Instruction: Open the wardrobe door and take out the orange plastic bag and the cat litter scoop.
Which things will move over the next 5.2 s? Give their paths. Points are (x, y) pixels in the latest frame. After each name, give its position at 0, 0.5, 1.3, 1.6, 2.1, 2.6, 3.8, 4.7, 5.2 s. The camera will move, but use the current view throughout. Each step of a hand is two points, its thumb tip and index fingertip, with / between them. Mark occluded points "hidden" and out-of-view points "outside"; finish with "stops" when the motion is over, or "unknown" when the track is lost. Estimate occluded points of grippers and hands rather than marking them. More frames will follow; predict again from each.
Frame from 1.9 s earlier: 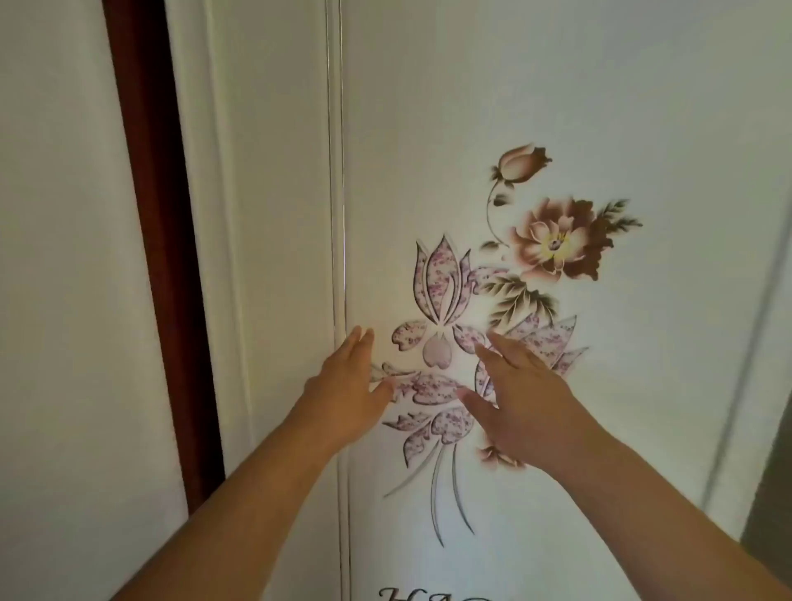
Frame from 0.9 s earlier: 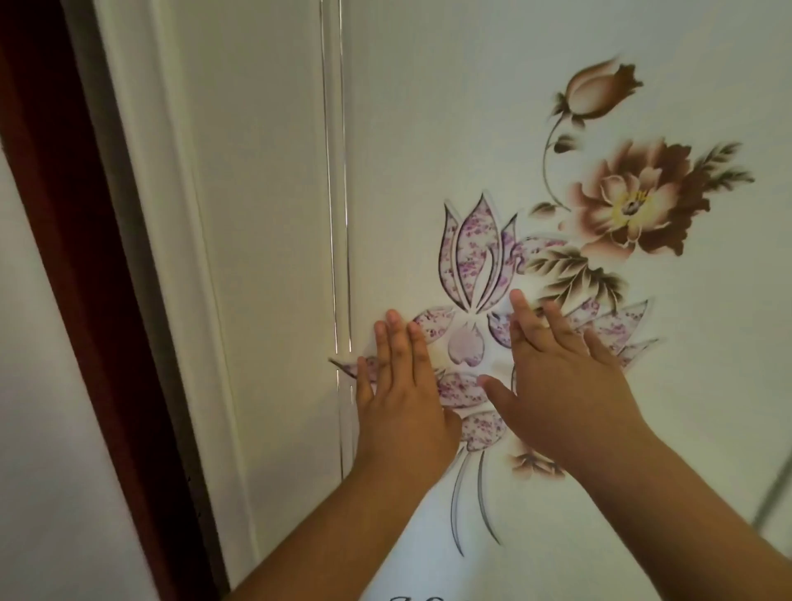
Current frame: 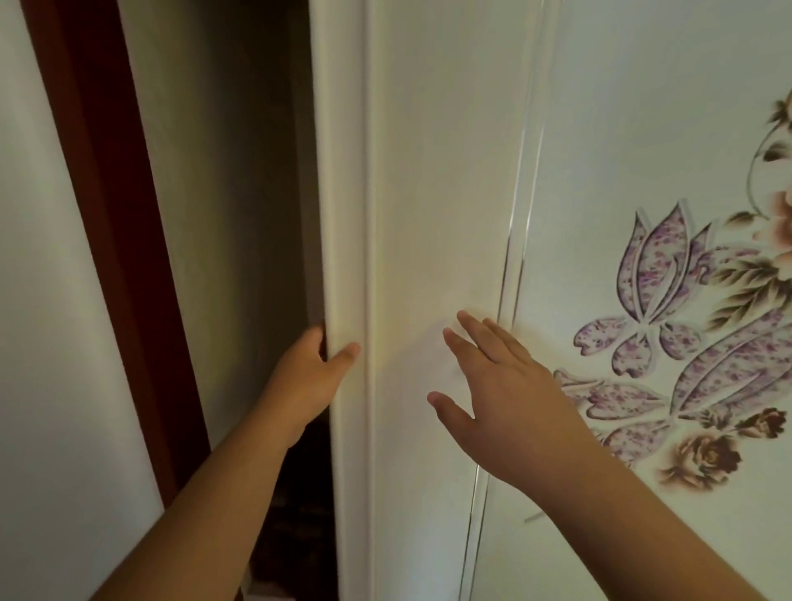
white floral sliding wardrobe door: (678, 372) (624, 368) (544, 342) (530, 357) (535, 356) (532, 354) (248, 446) stops
orange plastic bag: hidden (315, 458) (315, 458) (315, 458) (315, 458) (315, 458) (315, 458) (315, 458) (258, 416)
left hand: (357, 343)/(343, 329) (362, 341)/(352, 332) (352, 327)/(344, 308) (347, 338)/(339, 318) (356, 338)/(347, 320) (359, 338)/(352, 315) (251, 387)/(260, 369) (194, 455)/(207, 438) (223, 461)/(234, 449)
right hand: (430, 385)/(447, 317) (357, 384)/(382, 316) (326, 382)/(364, 311) (322, 395)/(359, 323) (331, 396)/(374, 326) (330, 393)/(377, 326) (271, 418)/(285, 380) (235, 460)/(259, 423) (261, 488)/(294, 471)

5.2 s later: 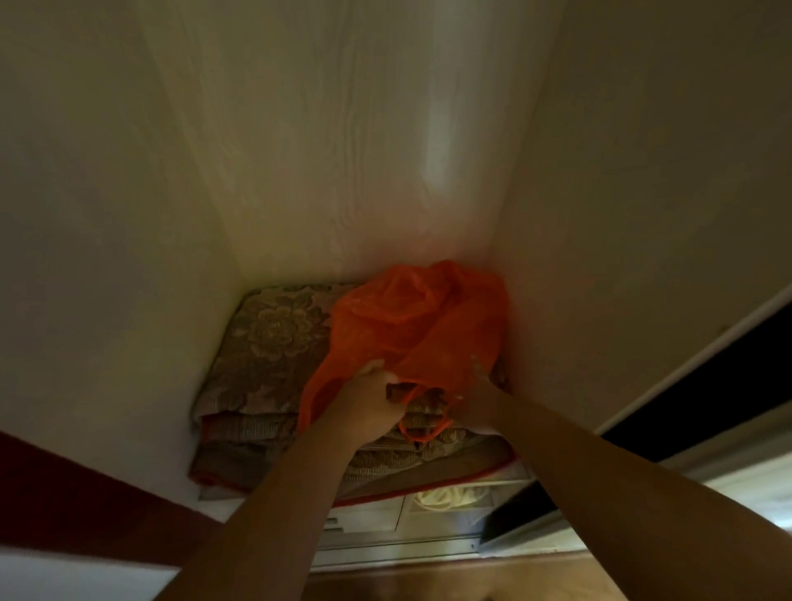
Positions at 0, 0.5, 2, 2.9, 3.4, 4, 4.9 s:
orange plastic bag: (418, 328) (408, 329) (299, 352) (208, 350) (247, 398) (299, 419) (332, 356)
left hand: (407, 401)/(400, 375) (396, 400)/(392, 387) (385, 318)/(397, 312) (332, 369)/(343, 363) (364, 296)/(377, 278) (390, 383)/(347, 259) (422, 359)/(391, 270)
right hand: (446, 414)/(464, 382) (419, 419)/(429, 407) (379, 374)/(379, 302) (371, 311)/(361, 300) (377, 344)/(371, 305) (386, 298)/(375, 301) (403, 319)/(394, 303)

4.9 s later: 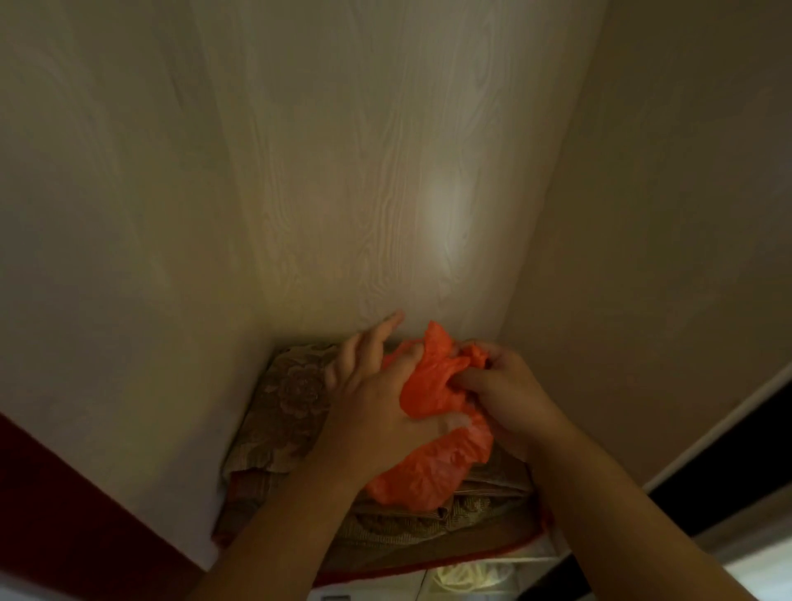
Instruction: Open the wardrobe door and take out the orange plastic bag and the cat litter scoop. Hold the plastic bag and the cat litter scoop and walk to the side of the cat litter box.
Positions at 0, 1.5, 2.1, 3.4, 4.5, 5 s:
orange plastic bag: (436, 415) (356, 463) (359, 458) (399, 392) outside outside
gray slotted cat litter scoop: hidden (464, 404) (466, 405) (501, 294) outside outside
left hand: (468, 420)/(438, 338) (367, 375)/(359, 393) (362, 382)/(355, 396) (406, 309)/(399, 323) outside outside
right hand: (446, 382)/(437, 367) (431, 440)/(434, 415) (415, 444)/(423, 440) (515, 333)/(505, 347) outside unknown

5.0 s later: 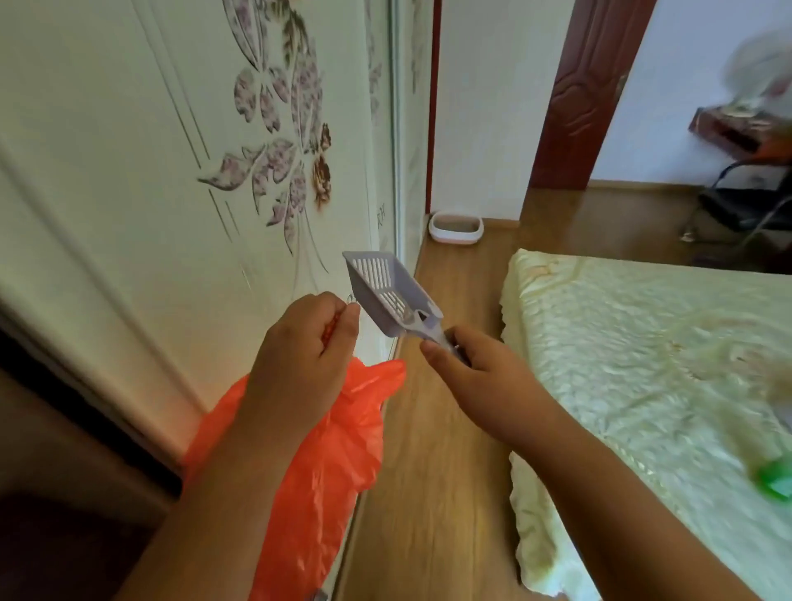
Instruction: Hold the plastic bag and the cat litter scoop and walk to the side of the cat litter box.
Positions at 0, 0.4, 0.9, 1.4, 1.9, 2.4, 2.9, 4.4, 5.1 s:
orange plastic bag: (324, 459) (356, 414) (361, 416) (414, 352) (451, 317) (450, 256) (448, 226) (469, 165) (452, 152)
gray slotted cat litter scoop: (398, 301) (442, 337) (455, 351) (489, 294) (512, 267) (499, 222) (498, 197) (500, 146) (481, 135)
left hand: (352, 308)/(345, 334) (392, 320)/(378, 343) (401, 324)/(387, 345) (441, 280)/(432, 297) (470, 249)/(463, 265) (467, 207)/(462, 220) (465, 185)/(458, 197) (477, 138)/(473, 147) (461, 130)/(458, 137)
right hand: (424, 338)/(436, 363) (458, 376)/(464, 391) (470, 382)/(479, 393) (510, 315)/(511, 323) (535, 282)/(534, 289) (515, 230)/(517, 238) (510, 204)/(512, 213) (509, 148)/(511, 154) (489, 138)/(490, 142)

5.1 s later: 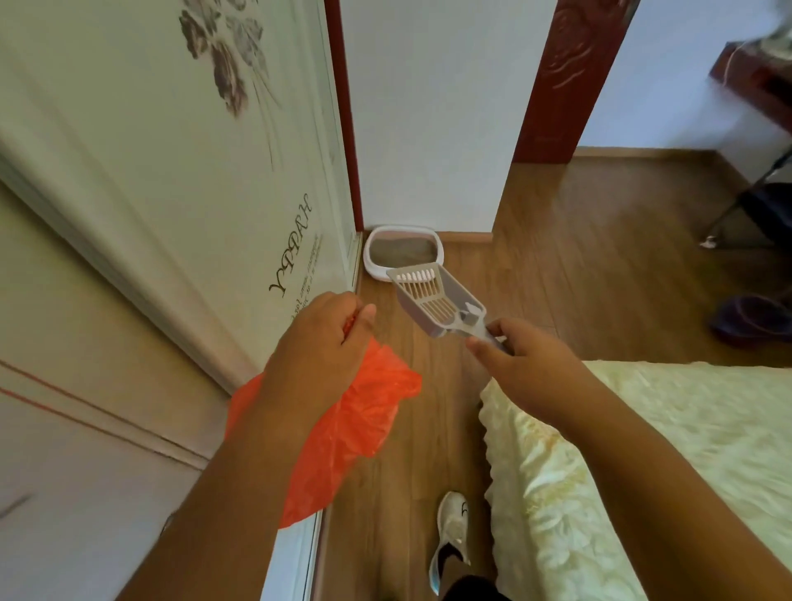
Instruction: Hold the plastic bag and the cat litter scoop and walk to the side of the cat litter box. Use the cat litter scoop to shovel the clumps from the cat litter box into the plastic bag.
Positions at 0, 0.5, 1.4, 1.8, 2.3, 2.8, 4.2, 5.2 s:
orange plastic bag: (340, 421) (382, 263) (366, 153) (380, 140) (399, 111) (387, 101) (404, 202) (410, 255)
gray slotted cat litter scoop: (442, 304) (443, 183) (435, 127) (440, 110) (433, 81) (427, 74) (425, 187) (422, 223)
left hand: (369, 307)/(360, 332) (392, 181)/(384, 204) (379, 95)/(376, 112) (391, 93)/(387, 104) (405, 77)/(402, 84) (402, 69)/(400, 79) (406, 185)/(405, 192) (417, 234)/(412, 240)
right hand: (471, 335)/(471, 332) (470, 203)/(470, 211) (447, 138)/(451, 145) (452, 117)/(454, 126) (446, 88)/(447, 98) (435, 80)/(438, 89) (432, 192)/(433, 197) (426, 229)/(429, 235)

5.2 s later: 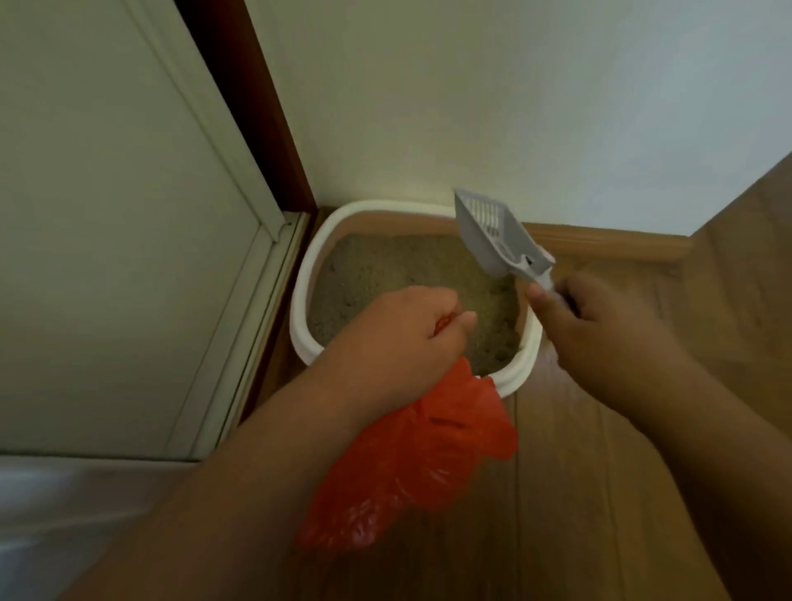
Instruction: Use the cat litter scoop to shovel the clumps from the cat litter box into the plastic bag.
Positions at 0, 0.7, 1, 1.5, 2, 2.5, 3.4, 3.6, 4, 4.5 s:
orange plastic bag: (415, 452) (442, 425) (497, 409) (438, 424) (448, 415) (436, 431) (463, 461) (456, 465) (425, 461) (426, 465)
gray slotted cat litter scoop: (507, 244) (484, 214) (516, 210) (526, 193) (559, 208) (532, 212) (392, 248) (418, 294) (486, 314) (422, 305)
left hand: (473, 312)/(441, 342) (447, 317)/(458, 260) (418, 280)/(430, 235) (417, 250)/(419, 282) (378, 279)/(390, 278) (321, 293)/(320, 283) (423, 371)/(420, 348) (422, 374)/(428, 346) (370, 387)/(367, 349) (371, 435)/(412, 360)
right hand: (527, 280)/(534, 315) (463, 314)/(474, 302) (494, 300)/(511, 298) (490, 272)/(498, 271) (529, 290)/(552, 281) (530, 307)/(533, 284) (405, 318)/(415, 308) (438, 377)/(447, 348) (529, 378)/(525, 350) (454, 367)/(457, 356)

